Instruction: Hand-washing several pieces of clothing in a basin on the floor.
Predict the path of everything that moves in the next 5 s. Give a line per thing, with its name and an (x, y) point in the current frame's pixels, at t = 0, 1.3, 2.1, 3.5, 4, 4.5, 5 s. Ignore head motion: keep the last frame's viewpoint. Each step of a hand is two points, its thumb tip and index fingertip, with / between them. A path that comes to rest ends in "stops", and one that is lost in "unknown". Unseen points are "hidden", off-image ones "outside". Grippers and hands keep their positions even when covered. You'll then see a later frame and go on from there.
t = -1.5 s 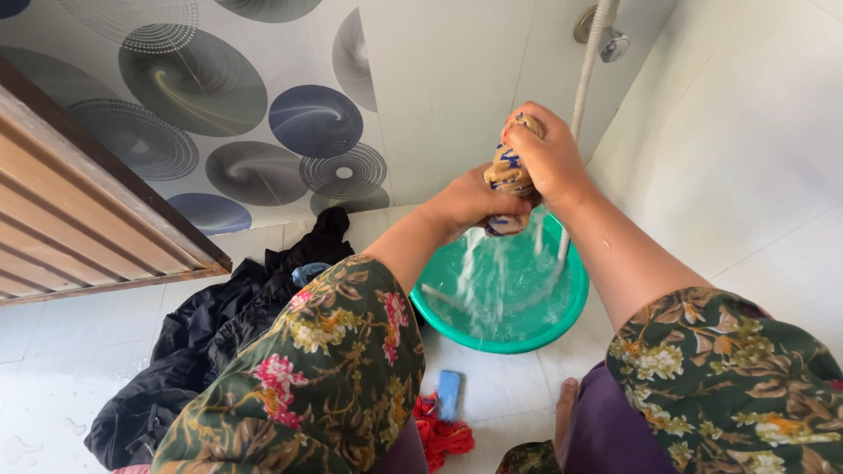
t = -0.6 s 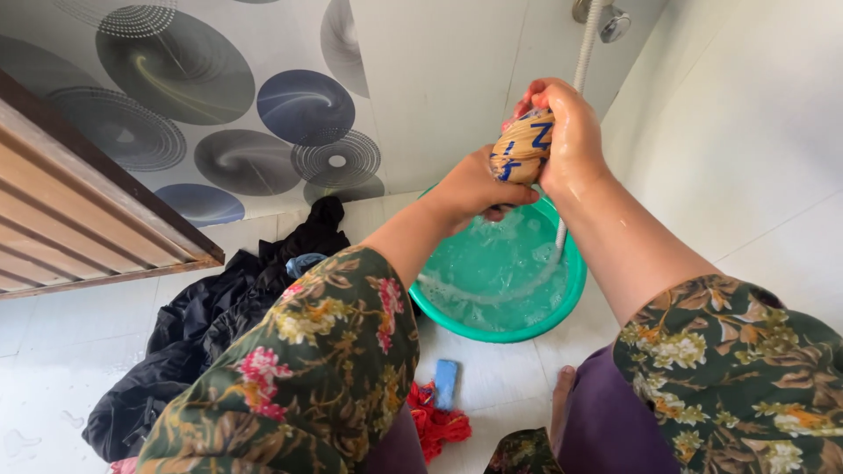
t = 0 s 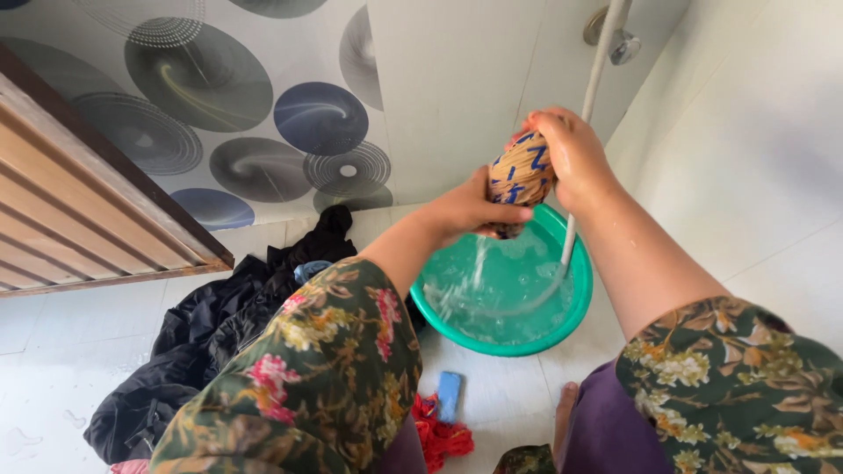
tan cloth with blue pattern: (520, 174) (478, 176) (542, 126) (639, 239) (611, 188) (638, 25) (607, 78)
left hand: (525, 215)/(513, 181) (440, 134)/(432, 138) (454, 121)/(456, 107) (766, 182)/(698, 167) (629, 159)/(603, 142) (596, 99)/(611, 53) (566, 126)/(567, 96)
right hand: (536, 118)/(529, 129) (510, 165)/(519, 151) (633, 30)/(620, 50) (697, 215)/(701, 194) (691, 124)/(684, 120) outside/(696, 6) (672, 73)/(665, 86)

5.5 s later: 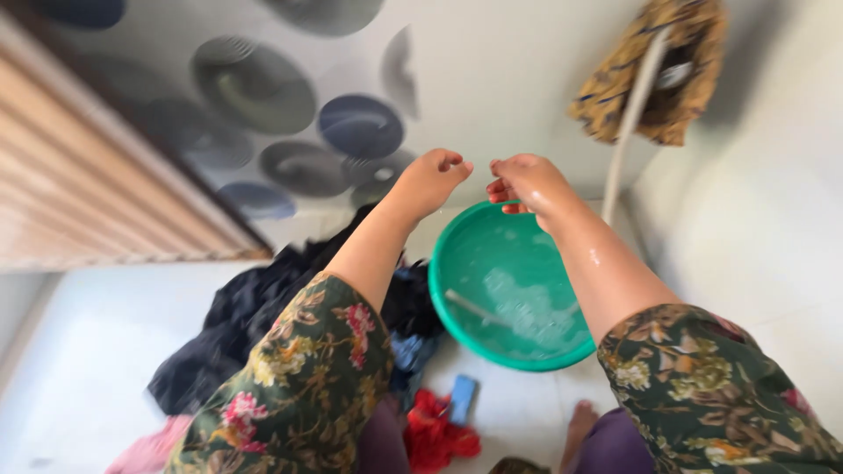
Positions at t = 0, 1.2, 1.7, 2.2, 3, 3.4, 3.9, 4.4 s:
small black garment with straps: (415, 296) (401, 281) (537, 236) (552, 272) (478, 278) (474, 288) (499, 268) (527, 261)
left hand: (470, 168)/(456, 164) (412, 242)/(404, 217) (441, 247)/(435, 218) (451, 259)/(450, 233) (446, 271)/(447, 248) (442, 271)/(443, 248) stops
right hand: (496, 163)/(496, 175) (418, 236)/(418, 240) (531, 214)/(529, 219) (502, 294)/(514, 282) (493, 279)/(496, 273) (494, 292)/(488, 288) (539, 246)/(540, 235) (492, 305)/(489, 300)

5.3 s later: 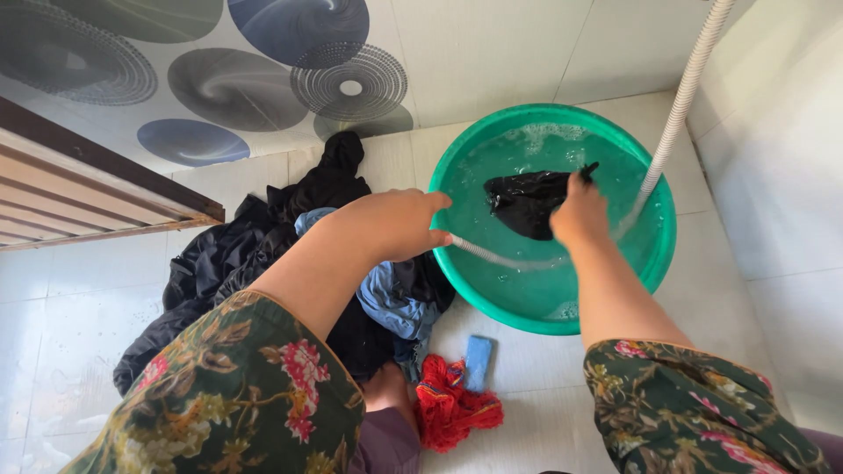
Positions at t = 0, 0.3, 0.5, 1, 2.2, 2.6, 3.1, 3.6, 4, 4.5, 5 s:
small black garment with straps: (529, 201) (522, 213) (520, 209) (513, 196) (507, 223) (507, 231) (508, 230) (506, 234) (504, 229) (499, 233) outside
left hand: (446, 243)/(444, 204) (444, 244)/(442, 206) (450, 245)/(449, 206) (448, 246)/(450, 207) (446, 246)/(450, 206) (447, 245)/(448, 205) (445, 247)/(448, 208) (449, 248)/(452, 208) (450, 246)/(453, 207) (456, 244)/(457, 203) (564, 116)/(543, 88)
right hand: (560, 213)/(580, 174) (534, 252)/(546, 244) (525, 168)/(537, 173) (543, 234)/(542, 219) (529, 238)/(524, 241) (530, 241)/(526, 235) (533, 241)/(529, 222) (549, 208)/(546, 196) (532, 228)/(546, 226) (527, 240)/(520, 238) outside

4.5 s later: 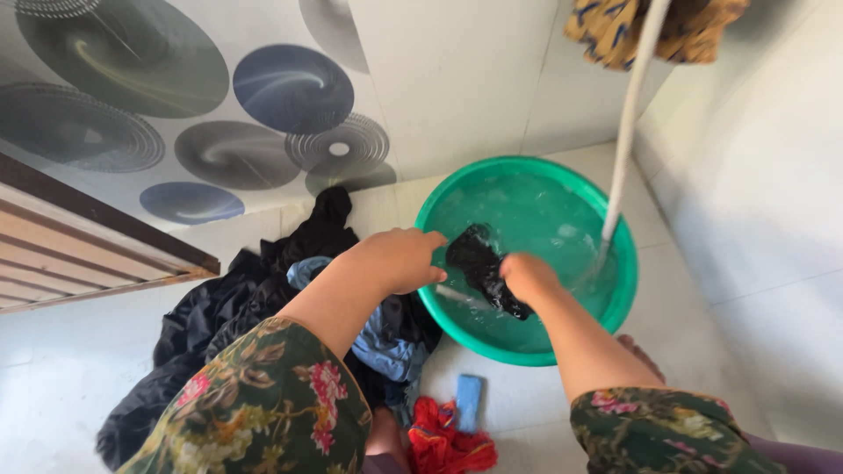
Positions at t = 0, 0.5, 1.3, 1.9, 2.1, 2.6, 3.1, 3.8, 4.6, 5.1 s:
small black garment with straps: (483, 267) (534, 73) (493, 127) (533, 147) (591, 91) outside outside hidden hidden hidden
light blue garment: (383, 345) (383, 345) (383, 345) (383, 345) (383, 345) (383, 345) (383, 345) (383, 345) (383, 345) (411, 290)
left hand: (441, 277)/(440, 241) (522, 165)/(505, 143) (470, 101)/(489, 77) (508, 118)/(537, 70) (521, 144)/(512, 106) (531, 162)/(516, 141) (501, 160)/(491, 142) (406, 212)/(391, 184) (352, 210)/(337, 185) (355, 211)/(342, 180)
right hand: (509, 273)/(503, 271) outside (507, 206)/(515, 159) (580, 169)/(583, 154) (669, 72)/(663, 53) outside outside (415, 209)/(414, 210) (397, 231)/(399, 213) (430, 320)/(431, 310)

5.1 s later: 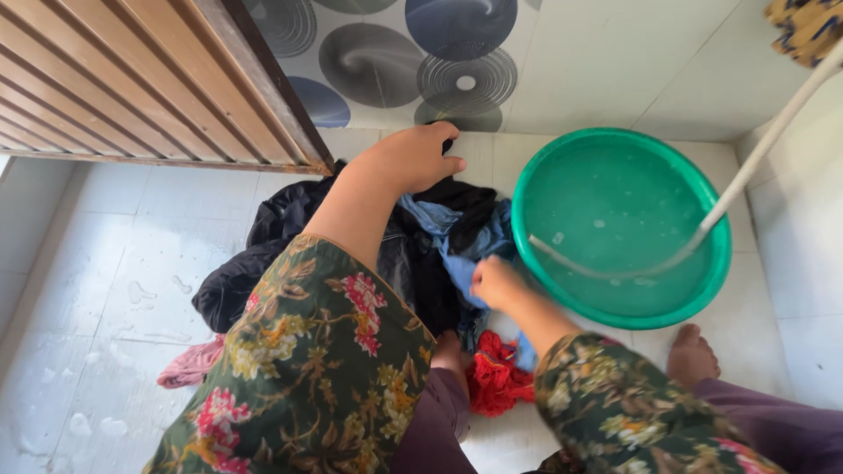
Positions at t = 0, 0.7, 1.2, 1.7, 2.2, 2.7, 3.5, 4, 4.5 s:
light blue garment: (468, 257) (628, 84) (702, 207) (631, 254) (596, 216) (595, 213) (638, 175) (658, 227) (661, 197)
left hand: (461, 166)/(452, 134) (522, 114)/(507, 92) (624, 52)/(619, 72) (584, 206)/(581, 198) (559, 273)/(564, 231) (543, 259)/(546, 254) (564, 55)/(569, 61) (703, 114)/(682, 142) (596, 99)/(591, 82)

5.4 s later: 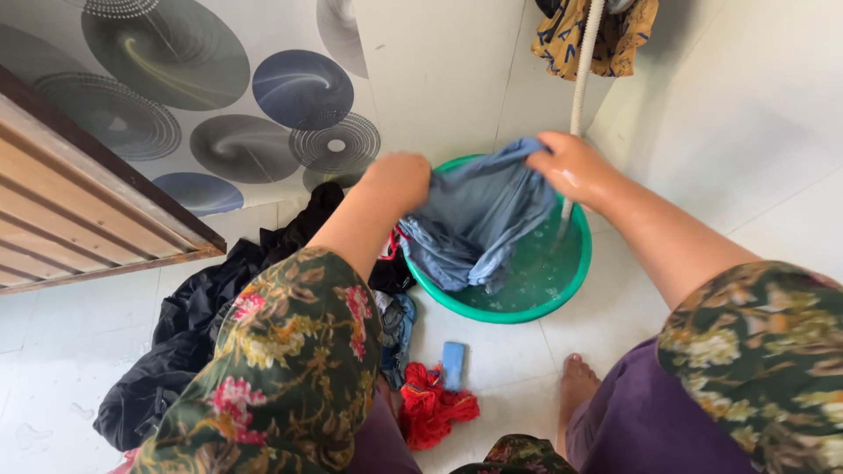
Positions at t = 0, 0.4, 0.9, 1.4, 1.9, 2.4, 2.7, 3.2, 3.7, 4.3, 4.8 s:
left hand: (423, 190)/(419, 178) (447, 156)/(445, 150) (450, 169)/(448, 161) (446, 163)/(451, 155) (443, 161)/(446, 152) (447, 162)/(454, 152) (444, 184)/(441, 170) (449, 183)/(438, 168) (444, 161)/(432, 154) (432, 168)/(423, 159) (451, 167)/(439, 157)
right hand: (528, 164)/(529, 165) (520, 179)/(528, 164) (517, 193)/(527, 172) (509, 196)/(517, 169) (516, 190)/(524, 160) (510, 198)/(518, 172) (515, 157)/(515, 148) (525, 151)/(517, 142) (513, 161)/(503, 149) (505, 181)/(506, 154) (530, 152)/(527, 138)

